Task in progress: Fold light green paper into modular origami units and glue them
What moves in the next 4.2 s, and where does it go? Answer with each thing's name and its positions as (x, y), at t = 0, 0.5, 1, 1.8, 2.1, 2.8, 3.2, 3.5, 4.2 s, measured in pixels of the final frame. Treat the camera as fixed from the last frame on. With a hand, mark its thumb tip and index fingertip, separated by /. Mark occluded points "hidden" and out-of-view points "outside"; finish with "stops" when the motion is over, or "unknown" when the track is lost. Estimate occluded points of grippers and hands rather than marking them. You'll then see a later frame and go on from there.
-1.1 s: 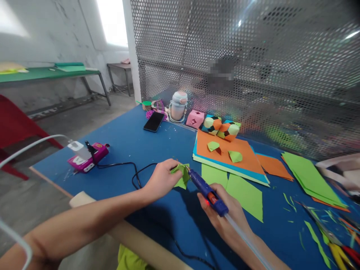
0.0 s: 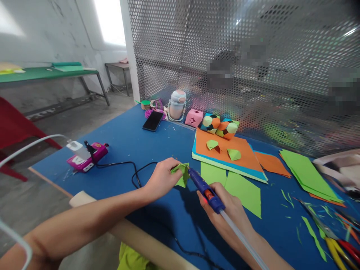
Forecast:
blue hot glue gun: (206, 191) (212, 190) (200, 171) (188, 152) stops
light green origami unit: (182, 175) (182, 172) (181, 170) (186, 179) (188, 179) (187, 182) (185, 183) stops
left hand: (178, 170)/(183, 175) (176, 169)/(179, 173) (178, 167)/(179, 172) (184, 175)/(188, 178) (189, 175)/(191, 175) stops

